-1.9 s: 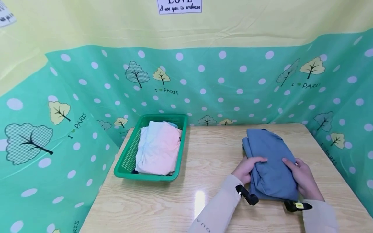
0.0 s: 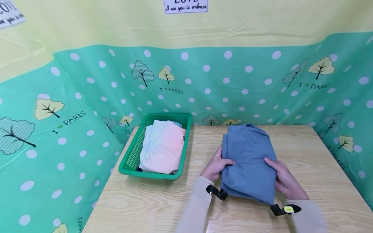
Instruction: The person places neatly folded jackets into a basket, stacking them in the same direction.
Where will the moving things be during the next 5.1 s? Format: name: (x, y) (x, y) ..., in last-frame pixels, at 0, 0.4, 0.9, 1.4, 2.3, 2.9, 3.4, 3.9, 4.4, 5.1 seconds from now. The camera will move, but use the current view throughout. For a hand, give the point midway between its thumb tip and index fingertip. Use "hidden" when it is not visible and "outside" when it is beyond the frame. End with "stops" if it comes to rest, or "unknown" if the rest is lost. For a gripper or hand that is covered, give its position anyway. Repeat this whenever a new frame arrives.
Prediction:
folded blue jacket: (249, 163) (243, 164) (235, 162) (229, 160) (216, 154) (198, 148) (184, 146) (174, 143) (167, 139) (162, 137)
left hand: (232, 152) (226, 153) (216, 151) (208, 149) (193, 143) (177, 137) (163, 135) (153, 133) (147, 128) (142, 127)
right hand: (263, 158) (254, 157) (248, 154) (241, 152) (228, 145) (212, 140) (198, 140) (187, 140) (181, 136) (176, 135)

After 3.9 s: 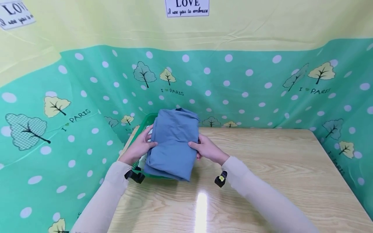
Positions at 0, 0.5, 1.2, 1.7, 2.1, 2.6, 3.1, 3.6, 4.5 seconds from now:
folded blue jacket: (173, 144) (167, 139) (162, 137) (161, 136) (159, 140) (160, 141) (161, 141) stops
left hand: (153, 133) (147, 128) (143, 127) (143, 128) (141, 130) (148, 140) (152, 144) stops
right hand: (186, 140) (180, 137) (175, 136) (174, 134) (174, 137) (174, 139) (167, 148) (167, 151) (190, 156)

